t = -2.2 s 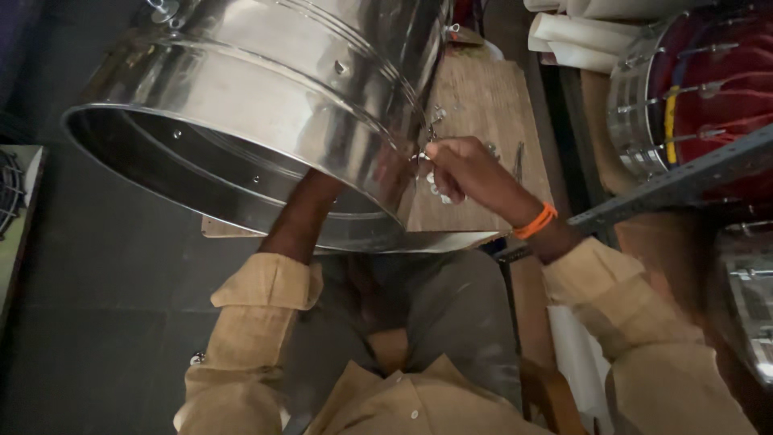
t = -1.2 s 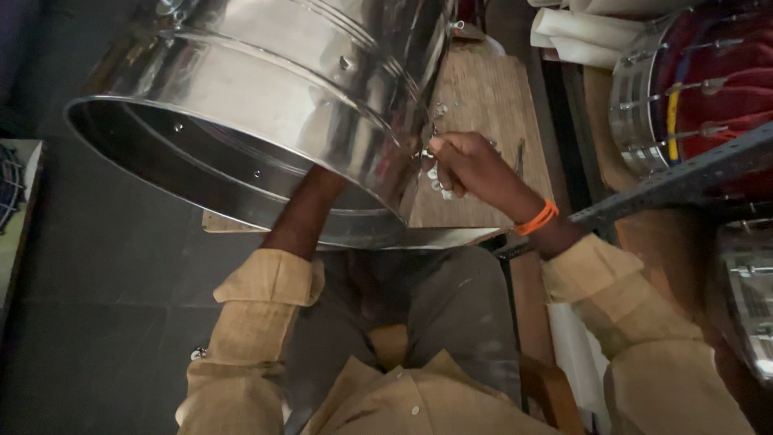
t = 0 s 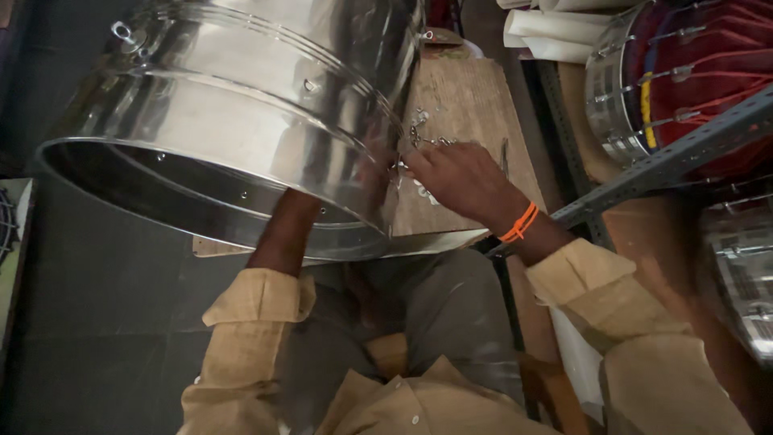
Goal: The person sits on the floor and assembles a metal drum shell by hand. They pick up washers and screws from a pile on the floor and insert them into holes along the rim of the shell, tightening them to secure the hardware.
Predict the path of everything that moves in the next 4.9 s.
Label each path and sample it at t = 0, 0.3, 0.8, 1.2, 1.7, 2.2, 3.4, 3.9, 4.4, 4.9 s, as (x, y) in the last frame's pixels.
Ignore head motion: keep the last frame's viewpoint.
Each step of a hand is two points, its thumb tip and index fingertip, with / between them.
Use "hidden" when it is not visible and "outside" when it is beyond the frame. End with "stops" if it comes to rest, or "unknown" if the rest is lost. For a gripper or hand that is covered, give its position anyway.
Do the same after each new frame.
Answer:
right hand: (409, 181)/(415, 162) (405, 167)/(422, 179) (407, 157)/(411, 168) (407, 165)/(416, 163) (412, 164)/(426, 162) (412, 164)/(417, 159) (409, 150)/(418, 167) (408, 157)/(421, 170) (409, 171)/(415, 154) (401, 156)/(413, 176)

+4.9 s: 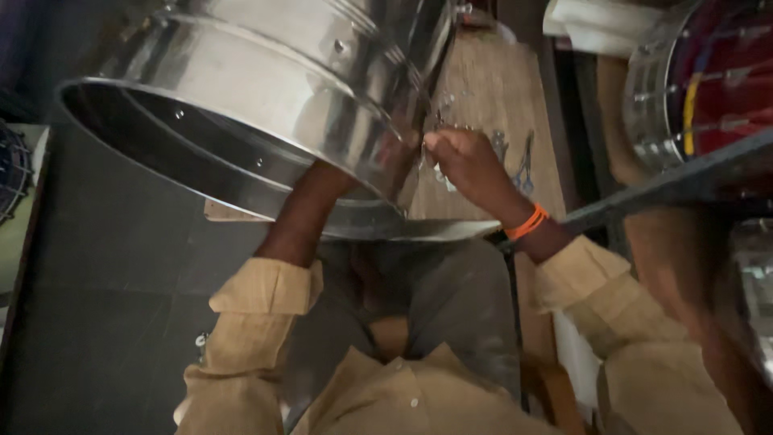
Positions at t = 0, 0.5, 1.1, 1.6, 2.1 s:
left hand: (383, 126)/(386, 110) (280, 123)/(301, 137) (370, 143)/(346, 142) (368, 262)/(364, 267) (399, 310)/(396, 301)
right hand: (428, 137)/(436, 160) (455, 161)/(444, 173) (405, 263)/(435, 197) (422, 263)/(419, 245) (395, 283)/(391, 275)

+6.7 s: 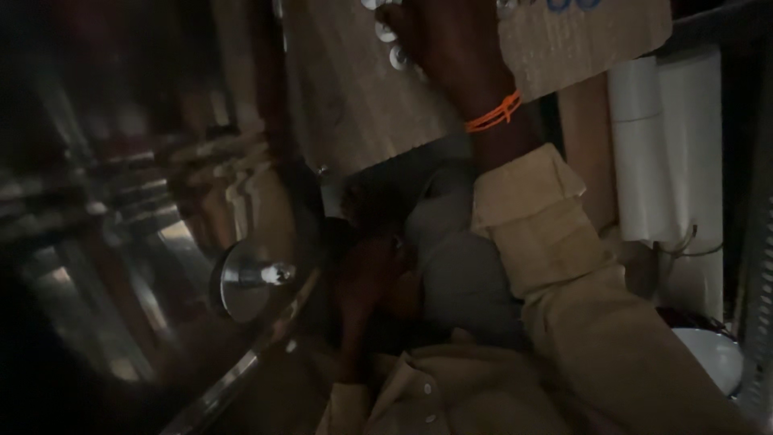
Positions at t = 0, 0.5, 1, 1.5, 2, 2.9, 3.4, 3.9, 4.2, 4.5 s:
steel eye bolt: hidden hidden (359, 203) (342, 203) (343, 211) (356, 196) (354, 207) (382, 183) (429, 183) (407, 253)
flat metal washer: hidden hidden (370, 212) (350, 201) (350, 209) (356, 196) (354, 207) (382, 183) (429, 180) (407, 253)
left hand: (409, 252)/(400, 248) (381, 215)/(381, 203) (360, 210)/(359, 208) (341, 206)/(351, 208) (340, 213)/(347, 212) (341, 197)/(341, 185) (340, 208)/(345, 200) (350, 205)/(351, 194) (389, 127)/(387, 105) (459, 46)/(463, 16)

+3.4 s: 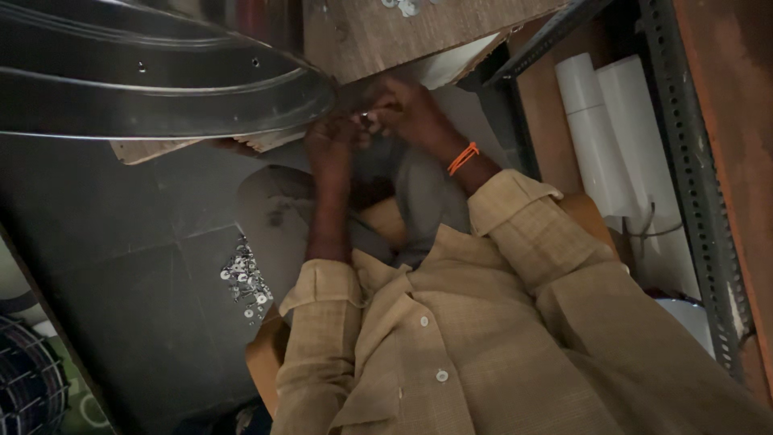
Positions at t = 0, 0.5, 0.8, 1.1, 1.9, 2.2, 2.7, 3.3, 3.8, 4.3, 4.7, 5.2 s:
steel eye bolt: (365, 117) (390, 84) (429, 48) (416, 94) (431, 79) (418, 15) outside outside outside outside outside outside
flat metal washer: (365, 117) (390, 84) (430, 45) (416, 94) (431, 79) (417, 13) outside hidden hidden hidden hidden hidden
left hand: (352, 118)/(356, 115) (362, 113)/(362, 107) (395, 40)/(395, 18) outside (406, 18)/(413, 7) (378, 164)/(376, 155) outside outside outside outside outside outside
right hand: (374, 112)/(368, 94) (393, 77)/(387, 67) (431, 56)/(427, 37) (420, 90)/(412, 89) (425, 69)/(420, 71) (421, 7)/outside outside outside outside outside outside outside

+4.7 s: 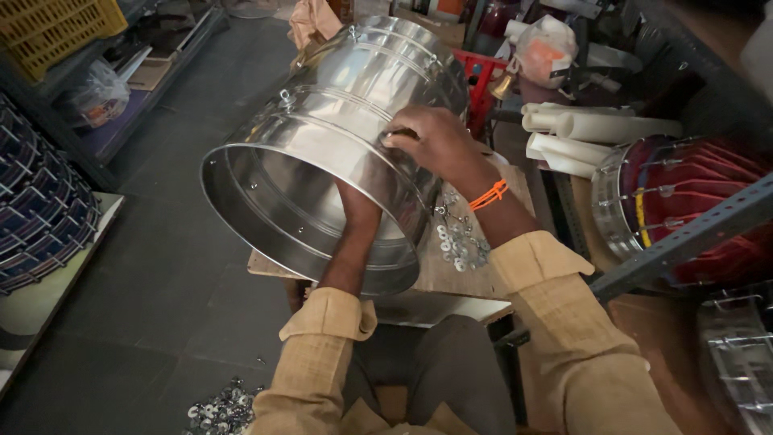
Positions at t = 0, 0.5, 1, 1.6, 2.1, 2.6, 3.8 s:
left hand: (378, 158)/(368, 144) (347, 161)/(363, 144) (346, 165)/(369, 150) (388, 166)/(381, 152) (367, 163)/(360, 151) (379, 158)/(370, 143) (355, 161)/(359, 154)

